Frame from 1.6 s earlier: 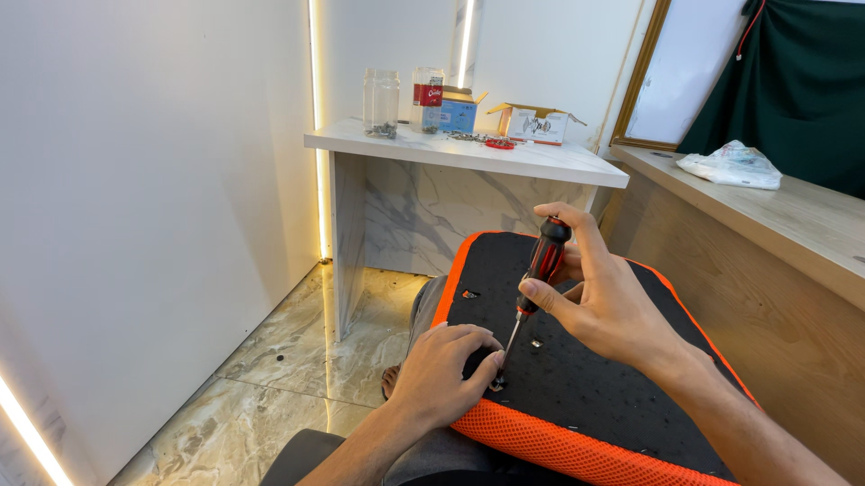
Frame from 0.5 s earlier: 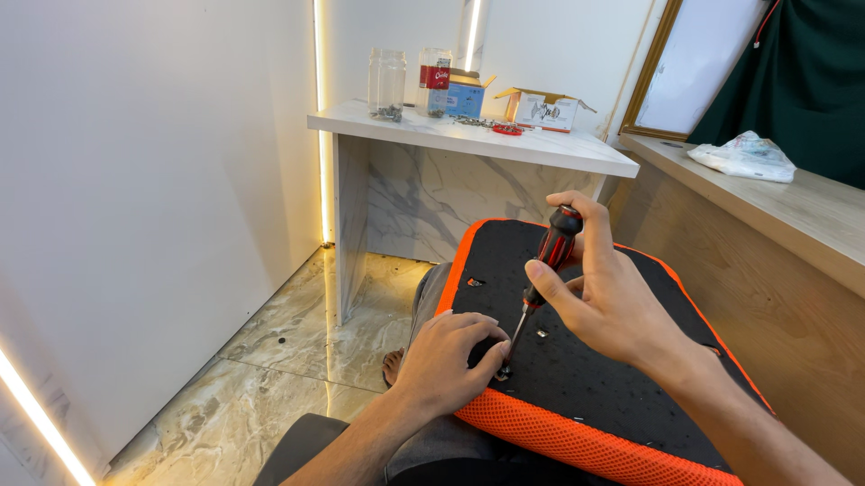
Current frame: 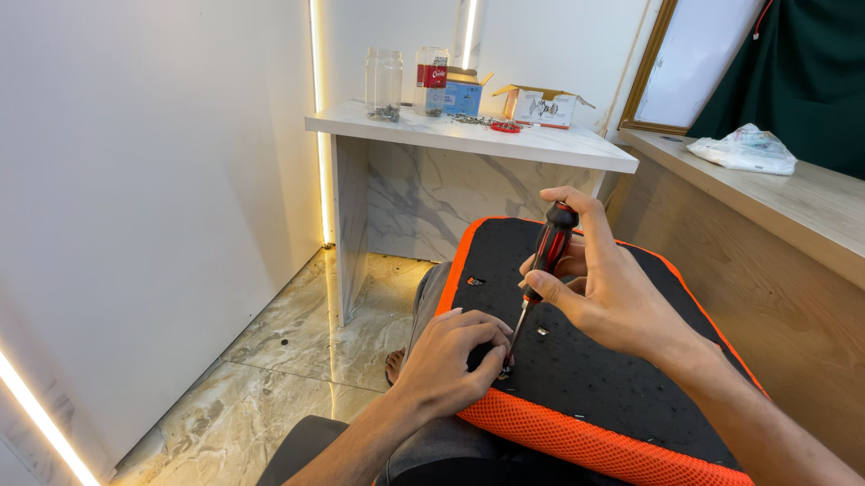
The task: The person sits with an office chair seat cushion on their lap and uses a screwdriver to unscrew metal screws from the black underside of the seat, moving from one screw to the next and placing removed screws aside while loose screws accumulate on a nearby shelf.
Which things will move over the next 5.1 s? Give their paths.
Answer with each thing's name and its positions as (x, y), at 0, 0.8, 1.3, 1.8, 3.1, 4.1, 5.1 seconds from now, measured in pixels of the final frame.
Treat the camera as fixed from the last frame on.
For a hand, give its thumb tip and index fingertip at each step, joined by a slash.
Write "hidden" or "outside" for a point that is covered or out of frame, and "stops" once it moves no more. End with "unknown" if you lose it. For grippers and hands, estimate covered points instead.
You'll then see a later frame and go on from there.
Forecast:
left hand: (501, 351)/(500, 359) (506, 379)/(497, 365) (508, 380)/(498, 368) (506, 379)/(502, 363) (488, 368)/(496, 363) (486, 321)/(479, 290) (502, 356)/(483, 318)
right hand: (532, 273)/(547, 192) (522, 280)/(559, 198) (526, 281)/(556, 194) (530, 273)/(548, 186) (529, 286)/(559, 205) (530, 271)/(565, 202) (521, 288)/(549, 190)

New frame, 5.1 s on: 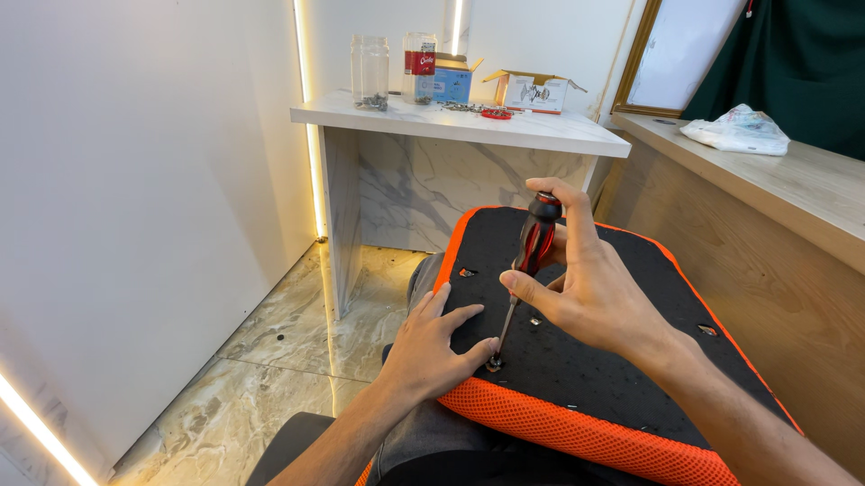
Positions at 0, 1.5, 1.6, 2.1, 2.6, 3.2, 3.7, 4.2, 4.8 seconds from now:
right hand: (509, 278)/(535, 178) (518, 260)/(542, 183) (513, 255)/(529, 177) (516, 266)/(533, 191) (512, 265)/(536, 187) (511, 268)/(529, 188) (515, 269)/(541, 193) (516, 266)/(529, 190) (517, 274)/(538, 200)

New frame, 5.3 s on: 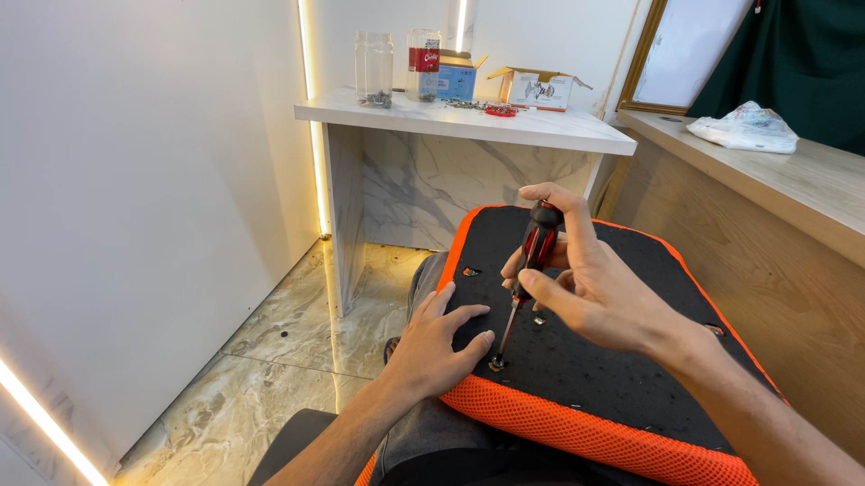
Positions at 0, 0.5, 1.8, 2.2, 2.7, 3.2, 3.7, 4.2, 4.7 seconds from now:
left hand: (488, 341)/(482, 311) (467, 301)/(469, 321) (471, 314)/(480, 297) (484, 320)/(473, 282) (496, 340)/(482, 308) (494, 340)/(485, 326) stops
right hand: (518, 276)/(522, 191) (532, 273)/(547, 200) (523, 268)/(539, 189) (513, 274)/(533, 185) (525, 270)/(537, 189) (512, 274)/(540, 195) (514, 271)/(537, 193) (518, 280)/(530, 200) (522, 270)/(544, 195)

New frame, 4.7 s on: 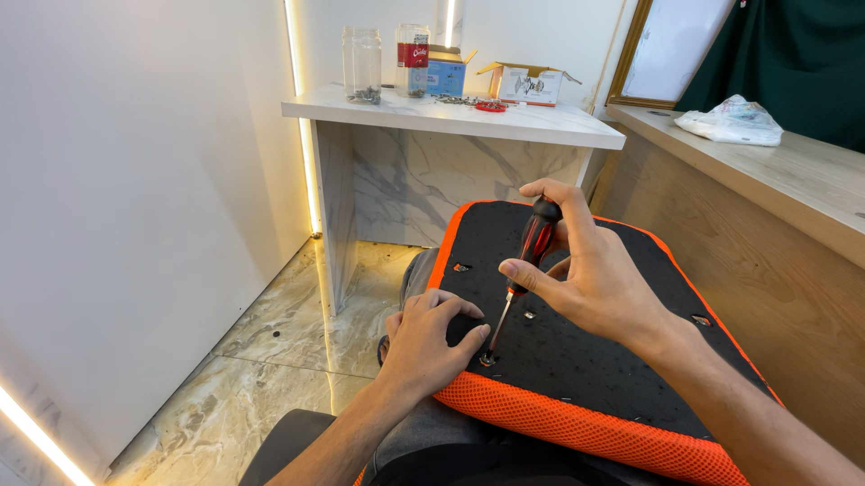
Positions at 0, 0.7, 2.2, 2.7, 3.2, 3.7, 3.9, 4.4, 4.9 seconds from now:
right hand: (511, 265)/(532, 189) (511, 264)/(528, 189) (510, 264)/(536, 188) (507, 263)/(516, 190) (510, 260)/(515, 188) (514, 265)/(528, 190) (513, 253)/(524, 182) (506, 267)/(507, 187) (502, 265)/(519, 190)

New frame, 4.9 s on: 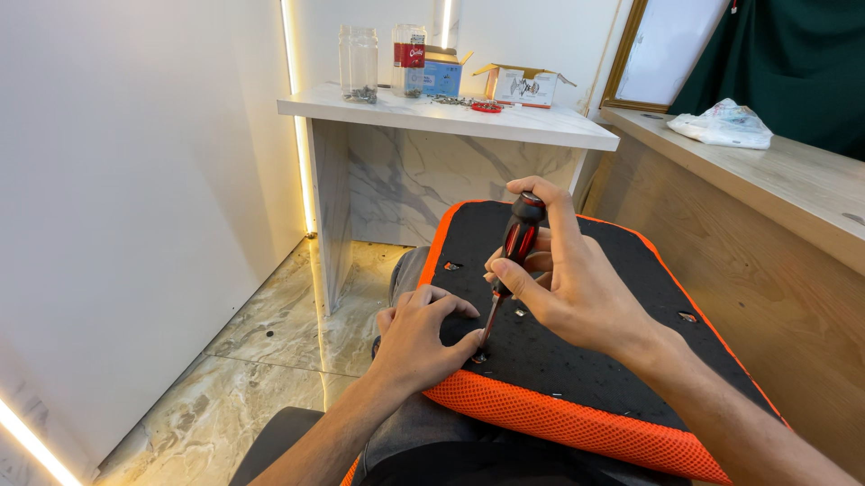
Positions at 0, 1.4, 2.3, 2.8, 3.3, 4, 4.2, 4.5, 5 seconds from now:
red and black screwdriver: (510, 262) (705, 321) (680, 297) (656, 302) (665, 301) (663, 295) (663, 293) (662, 283) (624, 262)
orange and black seat cushion: (572, 337) (558, 330) (534, 339) stops
left hand: (480, 342)/(471, 322) (474, 290)/(420, 262) (459, 322)/(422, 275) (583, 390)/(569, 353) (582, 383)/(587, 351) stops
right hand: (497, 263)/(514, 189) (664, 305)/(670, 292) (677, 260)/(665, 264) (703, 274)/(668, 272) (718, 274)/(684, 271) (710, 269)/(682, 265) (709, 267)/(682, 264) (703, 254)/(678, 248) (617, 249)/(650, 211)

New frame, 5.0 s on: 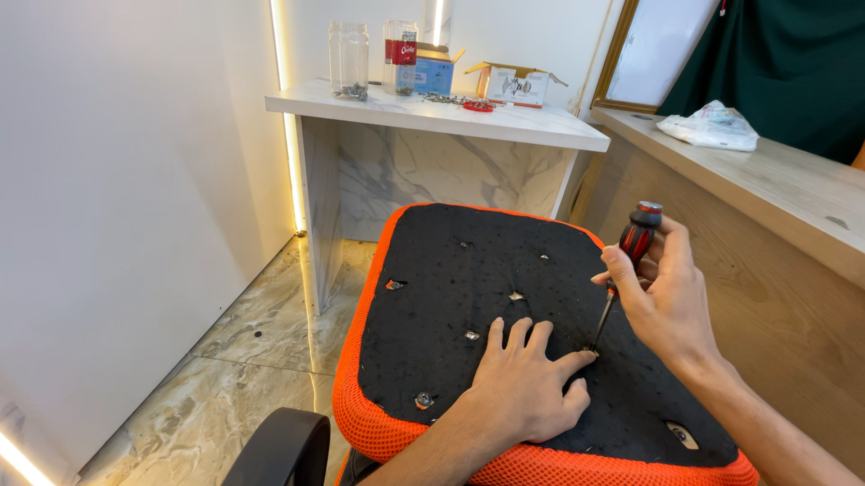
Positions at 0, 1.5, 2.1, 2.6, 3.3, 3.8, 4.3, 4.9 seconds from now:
red and black screwdriver: (623, 265) (602, 253) (600, 257) (601, 248) (603, 244) (597, 251) (608, 250) (602, 247)
orange and black seat cushion: (527, 342) (519, 332) (515, 334) (508, 325) (504, 324) stops
left hand: (581, 389)/(587, 355) (602, 390)/(587, 348) (594, 390)/(575, 354) (593, 384)/(573, 341) stops
right hand: (617, 252)/(649, 213) (579, 253)/(607, 186) (588, 260)/(614, 190) (588, 252)/(612, 184) (582, 252)/(613, 175) (580, 266)/(606, 185) (585, 257)/(629, 183) (580, 251)/(611, 177)

